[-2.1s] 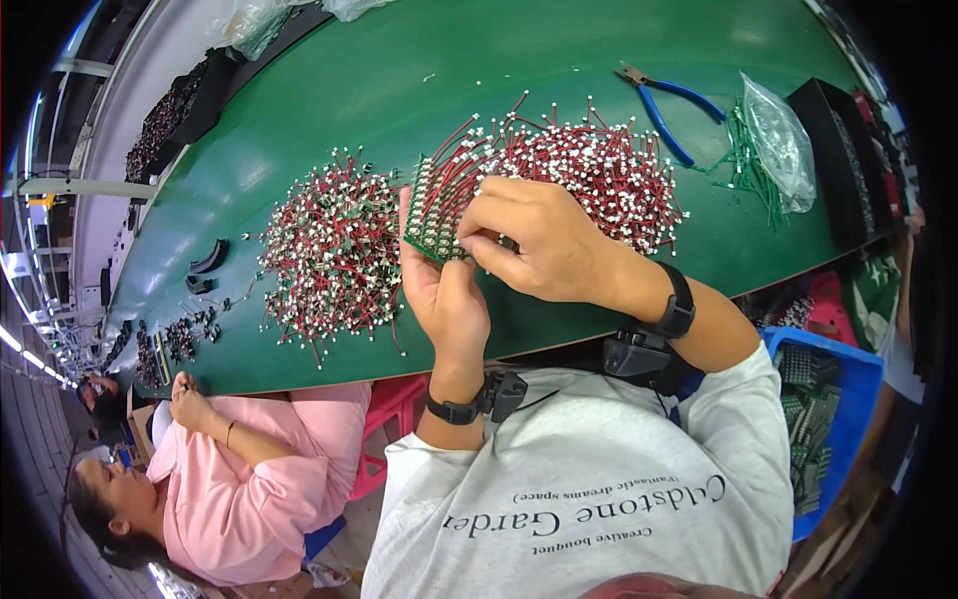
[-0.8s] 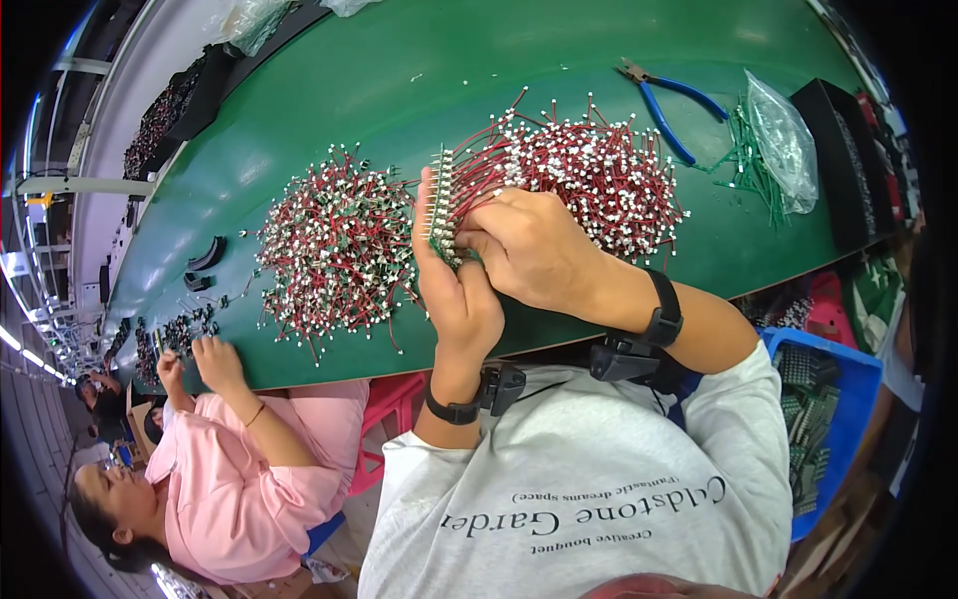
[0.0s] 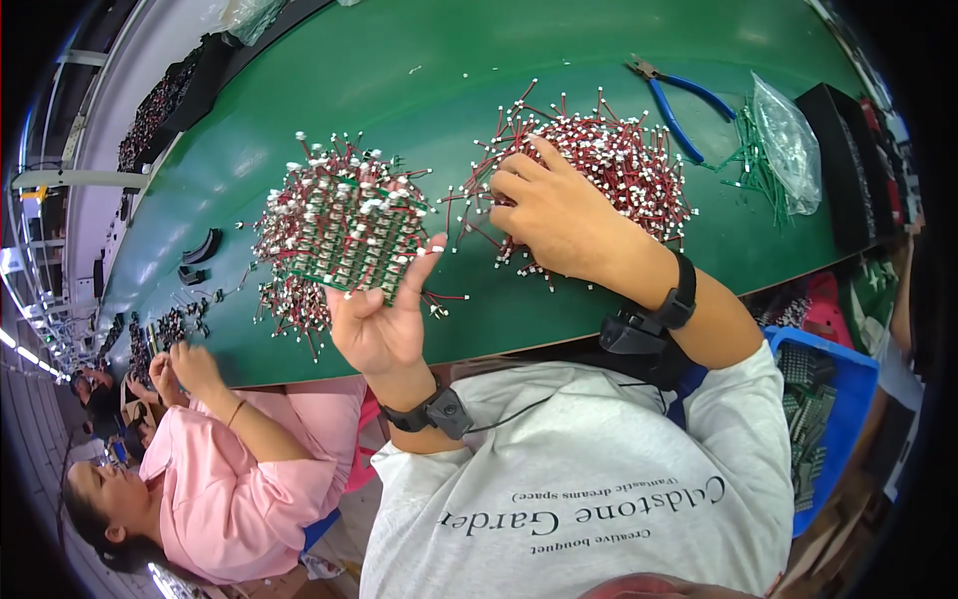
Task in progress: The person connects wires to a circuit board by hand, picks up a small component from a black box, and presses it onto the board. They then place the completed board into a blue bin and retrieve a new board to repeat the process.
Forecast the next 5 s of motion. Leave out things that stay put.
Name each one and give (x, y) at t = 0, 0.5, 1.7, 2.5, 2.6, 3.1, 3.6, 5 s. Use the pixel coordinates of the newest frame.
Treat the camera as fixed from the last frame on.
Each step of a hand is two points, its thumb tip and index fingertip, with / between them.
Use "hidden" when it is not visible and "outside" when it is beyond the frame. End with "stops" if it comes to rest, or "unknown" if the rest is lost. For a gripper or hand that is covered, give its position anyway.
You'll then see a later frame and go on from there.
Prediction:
green circuit board panel with red wires: (353, 244) (360, 234) (416, 207) (434, 213) (439, 214) (458, 207) (456, 210) (427, 216)
red wire with white connectors: hidden hidden (518, 146) (481, 242) (482, 242) (485, 252) hidden hidden
left hand: (373, 299)/(335, 209) (376, 280)/(338, 211) (444, 244)/(389, 182) (382, 241)/(388, 176) (390, 241)/(394, 175) (431, 233)/(428, 158) (408, 235)/(437, 170) (379, 250)/(412, 187)
right hand: (525, 227)/(505, 211) (533, 152)/(509, 141) (515, 147)/(500, 160) (483, 247)/(484, 238) (484, 247)/(496, 242) (500, 251)/(508, 242) (498, 236)/(505, 228) (479, 256)/(478, 244)

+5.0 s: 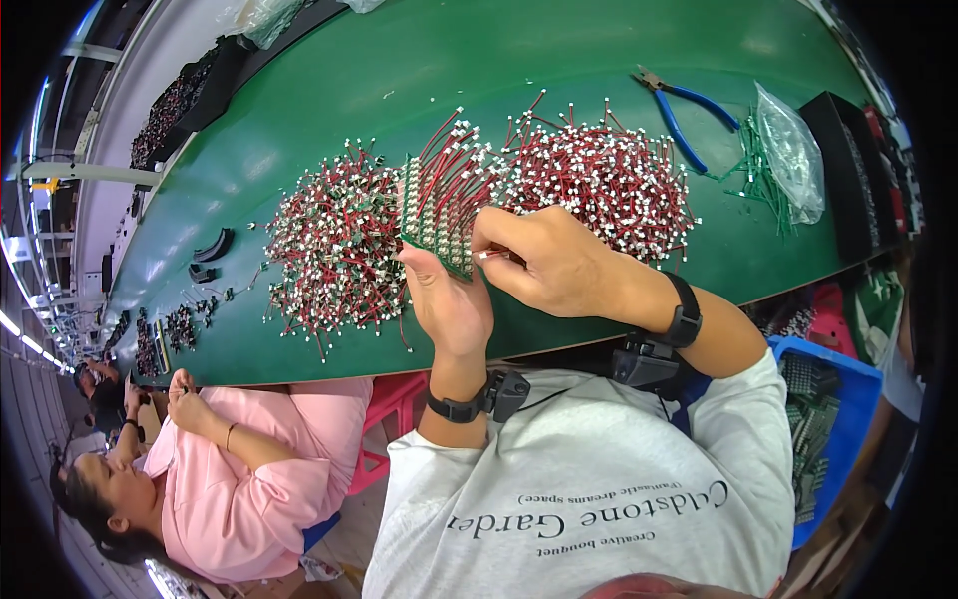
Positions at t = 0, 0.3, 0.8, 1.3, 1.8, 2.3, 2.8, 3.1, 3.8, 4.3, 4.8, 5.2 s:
green circuit board panel with red wires: (437, 222) (442, 223) (448, 222) (419, 219) (411, 223) (425, 224) (437, 225) (438, 223) (430, 228) (438, 231) (393, 227) (372, 233)
left hand: (390, 252)/(422, 193) (402, 254)/(421, 189) (403, 254)/(445, 192) (375, 251)/(411, 190) (365, 255)/(402, 198) (375, 260)/(411, 196) (387, 257)/(424, 195) (384, 254)/(422, 192) (376, 267)/(418, 198) (390, 260)/(411, 194) (343, 269)/(377, 201) (324, 273)/(344, 211)
right hand: (486, 261)/(485, 249) (487, 261)/(484, 246) (495, 255)/(497, 243) (495, 250)/(496, 228) (482, 268)/(488, 262) (487, 257)/(485, 250) (487, 258)/(489, 251) (487, 257)/(486, 247) (482, 271)/(485, 259) (487, 264)/(491, 253) (485, 252)/(468, 237) (494, 247)/(480, 242)

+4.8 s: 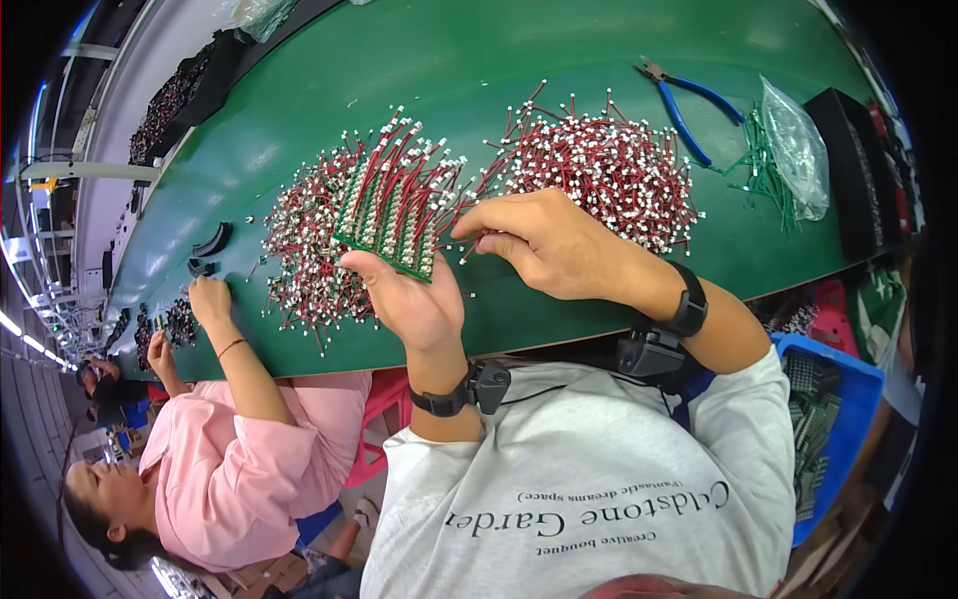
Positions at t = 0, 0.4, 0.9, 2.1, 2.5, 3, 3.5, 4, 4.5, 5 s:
green circuit board panel with red wires: (389, 220) (368, 226) (388, 219) (428, 220) (350, 246) (403, 235) (460, 221) (476, 224) stops
red wire with white connectors: (465, 247) (480, 247) (461, 284) (476, 251) hidden hidden hidden hidden hidden hidden
red wire with white connectors: hidden hidden hidden hidden hidden (483, 210) (500, 197) (499, 200) (495, 211) hidden
left hand: (338, 263)/(372, 193) (319, 268)/(339, 204) (336, 256)/(369, 198) (373, 256)/(412, 190) (305, 288)/(329, 219) (350, 268)/(379, 203) (408, 249)/(445, 181) (444, 250)/(448, 177) (446, 252)/(426, 183) (458, 251)/(458, 199)
right hand: (483, 245)/(466, 230) (493, 240)/(478, 235) (469, 292)/(459, 279) (477, 262)/(475, 246) (515, 280)/(506, 261) (496, 218)/(489, 199) (497, 209)/(471, 195) (492, 211)/(493, 198) (491, 224)/(492, 217) (498, 234)/(513, 229)

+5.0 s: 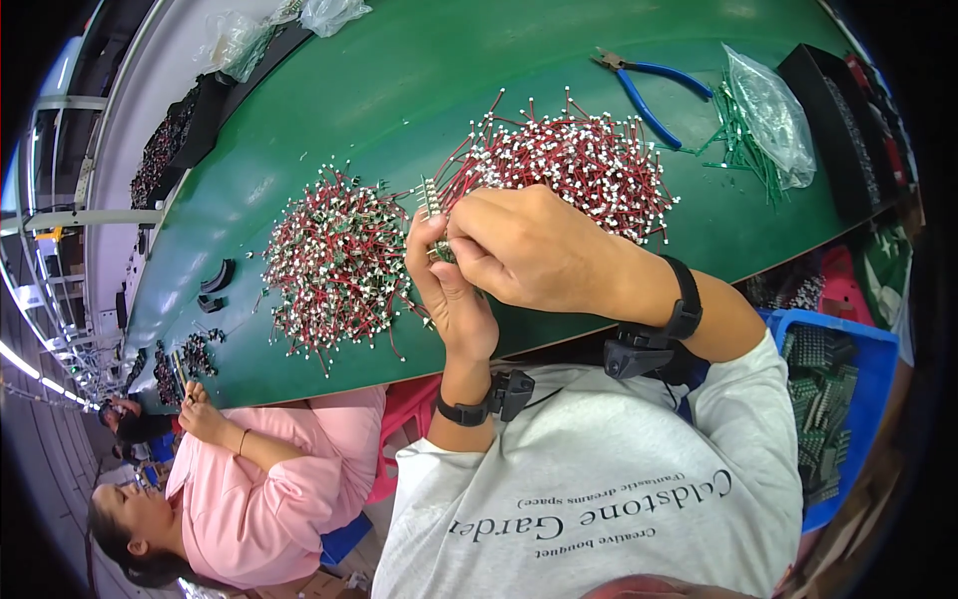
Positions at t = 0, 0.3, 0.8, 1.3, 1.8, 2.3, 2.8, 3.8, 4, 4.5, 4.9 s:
green circuit board panel with red wires: (445, 240) (444, 242) (389, 249) (367, 263) (381, 251) (414, 237) (424, 239) (436, 235) (436, 234) (436, 238) (397, 244)
red wire with white connectors: hidden hidden hidden (470, 253) (464, 223) (460, 251) (463, 244) (482, 239) (481, 238) hidden hidden
left hand: (429, 268)/(428, 219) (429, 271)/(432, 224) (361, 276)/(348, 227) (328, 294)/(317, 247) (339, 284)/(328, 234) (372, 272)/(365, 219) (398, 268)/(388, 216) (417, 263)/(414, 208) (419, 264)/(418, 210) (406, 262)/(394, 205) (356, 272)/(343, 222)
right hand: (461, 250)/(474, 243) (464, 247)/(480, 238) (481, 255)/(475, 233) (483, 248)/(481, 240) (471, 229)/(456, 216) (459, 265)/(455, 250) (460, 258)/(450, 244) (469, 252)/(473, 238) (468, 254)/(473, 241) (466, 245)/(463, 234) (462, 243)/(460, 232)

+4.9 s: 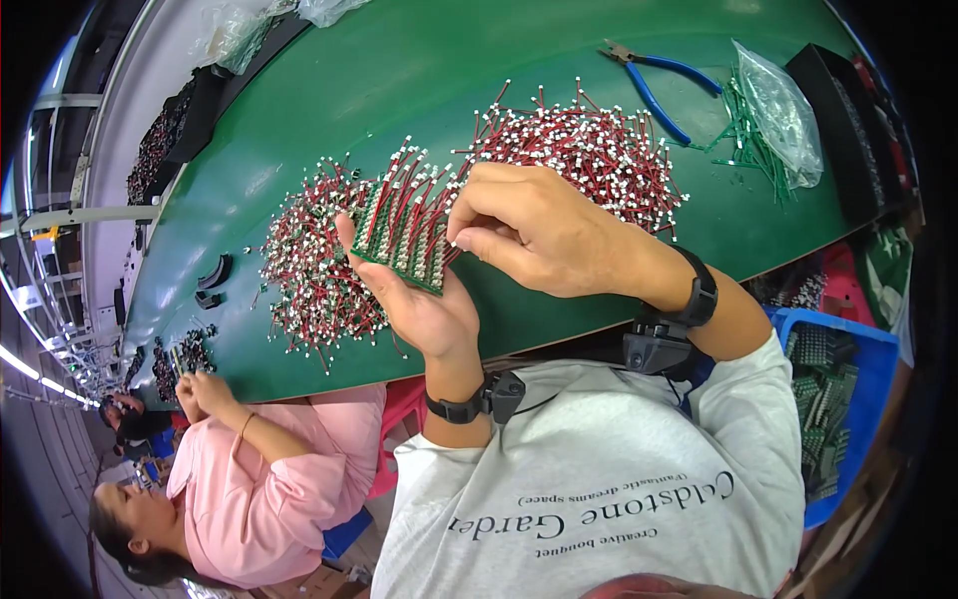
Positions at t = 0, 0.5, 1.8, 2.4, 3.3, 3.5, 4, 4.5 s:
green circuit board panel with red wires: (400, 240) (407, 241) (415, 240) (427, 239) (372, 260) (372, 258) (376, 255) (386, 243)
red wire with white connectors: hidden hidden hidden hidden (496, 166) (491, 154) (489, 118) (466, 189)
left hand: (357, 270)/(343, 217) (363, 282)/(344, 223) (397, 285)/(361, 230) (406, 273)/(383, 208) (328, 301)/(319, 237) (330, 299)/(322, 238) (332, 297)/(324, 236) (341, 273)/(340, 212)
right hand: (468, 240)/(466, 228) (457, 269)/(458, 256) (453, 277)/(457, 265) (462, 272)/(462, 261) (514, 172)/(500, 162) (510, 156)/(498, 145) (509, 120)/(477, 110) (479, 182)/(461, 181)

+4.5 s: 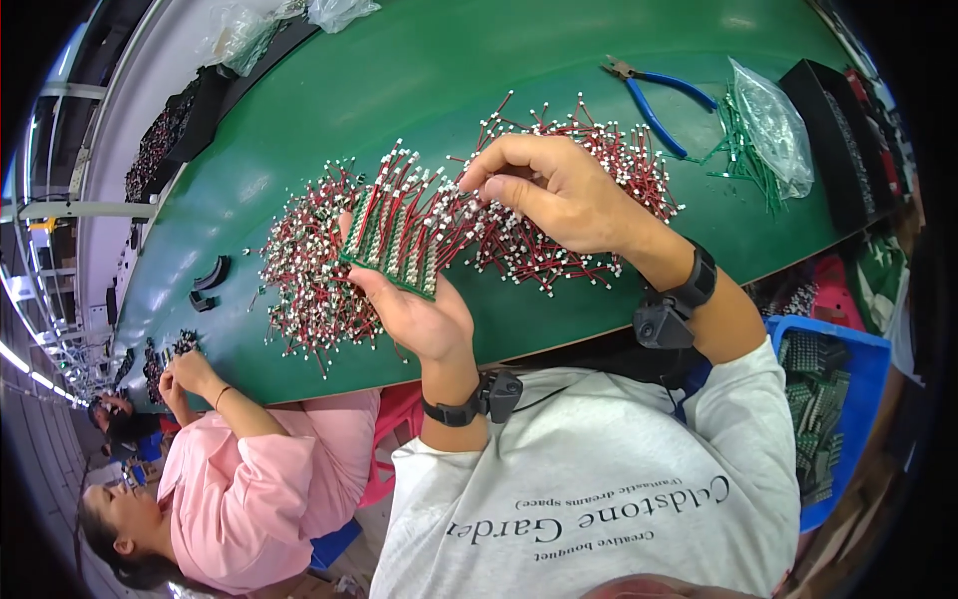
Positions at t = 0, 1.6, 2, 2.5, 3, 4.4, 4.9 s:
green circuit board panel with red wires: (392, 246) (413, 234) (422, 229) (428, 228) (387, 235) (407, 244) (422, 234)
red wire with white connectors: (473, 195) (491, 312) (493, 313) (484, 294) hidden hidden hidden
left hand: (347, 274)/(346, 214) (376, 270)/(353, 205) (389, 261)/(363, 198) (403, 255)/(362, 203) (342, 266)/(333, 214) (361, 273)/(341, 219) (399, 260)/(348, 210)
right hand: (487, 188)/(469, 186) (468, 269)/(462, 259) (470, 268)/(476, 256) (473, 263)/(480, 248) (458, 273)/(467, 269) (466, 288)/(470, 279) (475, 293)/(487, 281)

